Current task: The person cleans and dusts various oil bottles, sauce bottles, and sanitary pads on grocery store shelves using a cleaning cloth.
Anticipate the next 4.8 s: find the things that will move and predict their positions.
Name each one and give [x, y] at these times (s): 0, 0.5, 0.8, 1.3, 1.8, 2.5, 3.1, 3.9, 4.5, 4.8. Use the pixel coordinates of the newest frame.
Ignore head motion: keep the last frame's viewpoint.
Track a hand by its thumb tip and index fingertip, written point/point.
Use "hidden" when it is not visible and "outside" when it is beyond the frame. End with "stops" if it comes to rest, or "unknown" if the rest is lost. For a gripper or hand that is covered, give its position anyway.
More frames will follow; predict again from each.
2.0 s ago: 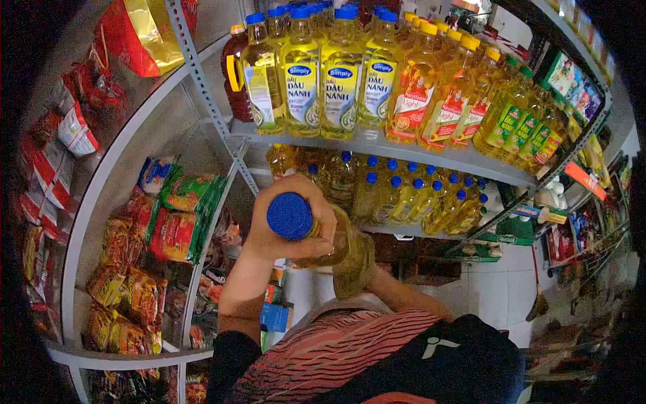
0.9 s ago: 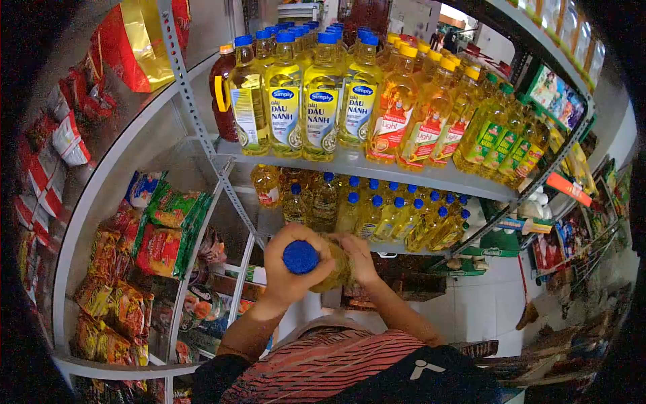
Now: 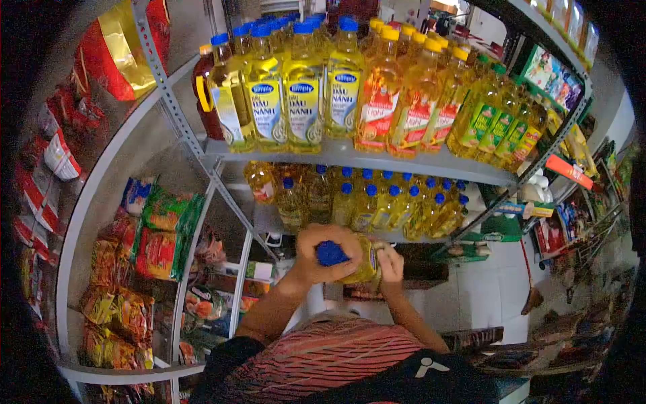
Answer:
blue-capped Simply oil bottle: [358, 260] [348, 264] [328, 248] [346, 250] [342, 271] [315, 228] [329, 240] [324, 246] [286, 235] [277, 224]
olive cleaning cloth: [376, 258] [364, 238] [383, 265] [349, 290] [342, 306] [377, 188] [295, 177] [304, 154] [311, 235] [335, 248]
left hand: [353, 261]/[343, 250] [330, 256]/[325, 241] [254, 210]/[261, 200] [347, 253]/[354, 192] [326, 261]/[344, 236] [281, 212]/[312, 205] [297, 220]/[326, 218] [293, 215]/[323, 207] [252, 226]/[274, 208] [234, 224]/[256, 203]
right hand: [378, 253]/[370, 247] [346, 234]/[332, 230] [363, 240]/[340, 250] [364, 250]/[340, 251] [342, 255]/[323, 259] [359, 207]/[370, 185] [315, 178]/[314, 165] [314, 163]/[304, 142] [313, 273]/[302, 255] [342, 270]/[330, 253]

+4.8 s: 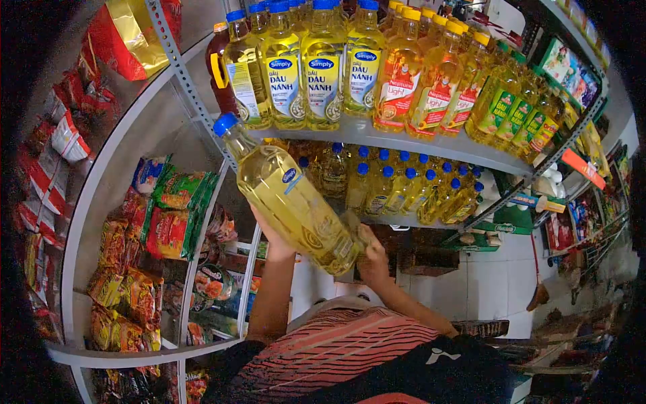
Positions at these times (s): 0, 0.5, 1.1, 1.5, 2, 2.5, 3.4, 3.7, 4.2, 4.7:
blue-capped Simply oil bottle: [293, 202] [331, 207] [330, 211] [350, 216] [350, 186] [361, 83] stops
olive cleaning cloth: [352, 227] [332, 279] [380, 237] [354, 254] [380, 256] [424, 263] [390, 261] [394, 263] [373, 235] [279, 281]
left hand: [249, 200]/[272, 179] [307, 195]/[319, 175] [335, 157]/[324, 146] [380, 190]/[368, 162] [357, 143]/[341, 131] [380, 20]/[369, 13] [389, 8]/[373, 3] [384, 9]/outside [372, 255]/[380, 226] [279, 277]/[270, 265]
right hand: [359, 250]/[347, 232] [372, 237]/[339, 234] [377, 250]/[370, 228] [384, 228]/[355, 220] [408, 235]/[387, 237] [447, 255]/[432, 248] [408, 246]/[398, 245] [408, 244]/[403, 244] [381, 228]/[374, 218] [445, 72]/[453, 54]

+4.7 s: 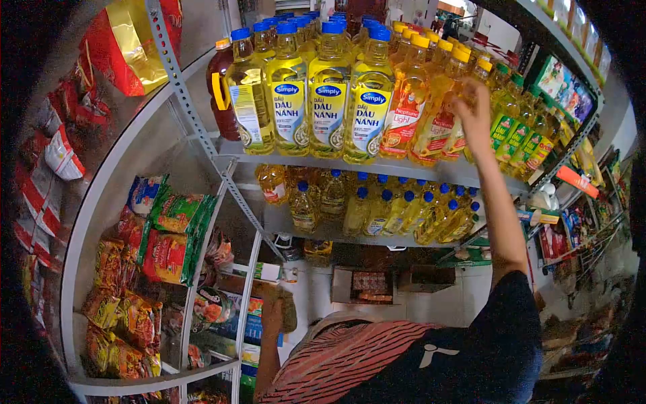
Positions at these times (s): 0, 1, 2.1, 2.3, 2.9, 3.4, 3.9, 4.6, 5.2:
olive cleaning cloth: [281, 306] [305, 293] [406, 229] [412, 236] [358, 225] [381, 247] [349, 249] [335, 248] [411, 252]
yellow-capped Neptune Light oil bottle: [440, 113] [459, 148] [400, 278] [398, 282] [396, 273] [401, 247] [409, 260] [396, 263] [403, 269]
left hand: [281, 302]/[272, 290] [299, 288]/[302, 281] [396, 264]/[407, 240] [399, 253]/[399, 237] [365, 212]/[358, 213] [382, 232]/[385, 221] [351, 240]/[358, 235] [335, 224]/[340, 237] [447, 247]/[444, 244]
right hand: [452, 102]/[460, 84] [482, 133]/[484, 122] [384, 256]/[379, 240] [380, 259]/[376, 247] [385, 260]/[388, 254] [404, 232]/[410, 228] [438, 269]/[441, 258] [478, 247]/[478, 244] [443, 265]/[453, 258]

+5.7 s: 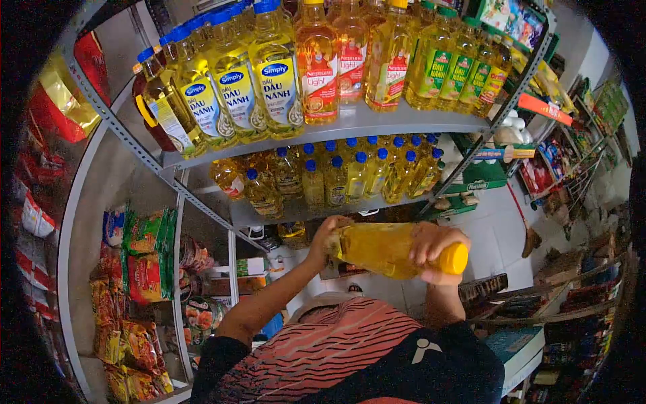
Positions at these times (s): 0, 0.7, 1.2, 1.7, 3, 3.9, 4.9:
olive cleaning cloth: [334, 245] [341, 246] [316, 246] [320, 244] [322, 262] [323, 261] [268, 289]
yellow-capped Neptune Light oil bottle: [389, 248] [355, 255] [370, 256] [371, 232] [365, 252] [375, 235] [385, 91]
left hand: [331, 219]/[348, 220] [343, 205]/[360, 215] [317, 204]/[345, 218] [343, 197]/[349, 200] [356, 217]/[367, 223] [336, 208]/[366, 215] [256, 266]/[265, 273]
right hand: [426, 265]/[438, 246] [351, 236]/[363, 218] [411, 284]/[424, 259] [404, 223]/[420, 204] [378, 255]/[395, 230] [411, 244]/[426, 214] [409, 36]/[409, 22]

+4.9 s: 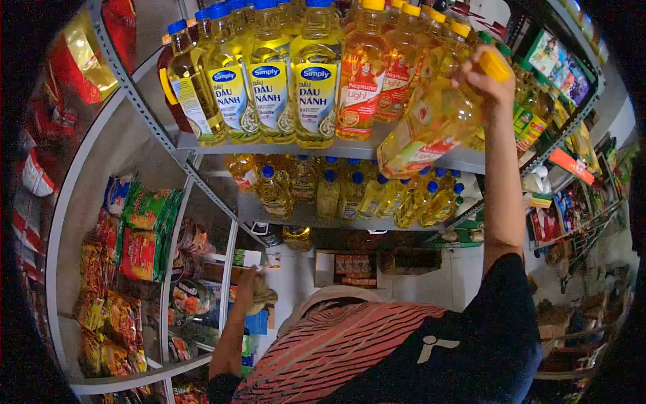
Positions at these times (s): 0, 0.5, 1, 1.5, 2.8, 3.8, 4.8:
olive cleaning cloth: [261, 293] [277, 301] [283, 291] [313, 281] [369, 270] [266, 230] [300, 280]
yellow-capped Neptune Light oil bottle: [432, 126] [411, 90] [409, 84] stops
blue-capped Simply oil bottle: [195, 91] [195, 91] [195, 91] [195, 91] [201, 92] [217, 214] [220, 244]
left hand: [254, 268]/[262, 276] [253, 283]/[263, 280] [261, 268]/[274, 271] [297, 258]/[308, 262] [190, 41]/[173, 40] [158, 170]/[163, 165] [98, 239]/[121, 225]
right hand: [474, 75]/[475, 58] [428, 30]/[426, 21] [413, 23]/[420, 9] [418, 34]/[439, 23] [376, 283]/[382, 266] [266, 259]/[273, 216] [280, 229]/[259, 229]

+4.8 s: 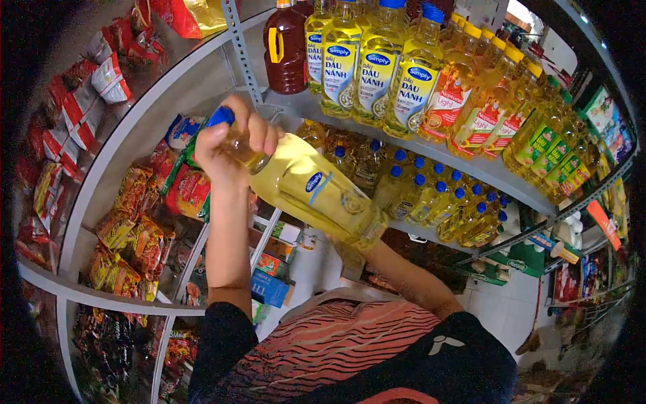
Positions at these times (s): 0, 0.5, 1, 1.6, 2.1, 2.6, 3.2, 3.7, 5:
olive cleaning cloth: [358, 247] [344, 230] [315, 213] [336, 221] [346, 196] [375, 230] [360, 242] [348, 255] [410, 173]
blue-capped Simply oil bottle: [308, 187] [312, 191] [307, 189] [308, 191] [325, 222] [330, 225] [342, 205] [352, 206] [376, 219]
left hand: [211, 128]/[237, 128] [283, 174]/[283, 163] [306, 155]/[296, 155] [290, 169]/[280, 160] [328, 213]/[319, 195] [311, 210]/[311, 195] [334, 204]/[325, 184] [326, 226]/[352, 156] [371, 218]/[374, 215]
right hand: [354, 196]/[335, 191] [353, 194]/[338, 189] [322, 219]/[315, 206] [328, 233]/[345, 198] [340, 192]/[330, 161] [353, 216]/[339, 213] [388, 208]/[359, 199] [364, 218]/[342, 213] [398, 197]/[404, 172]

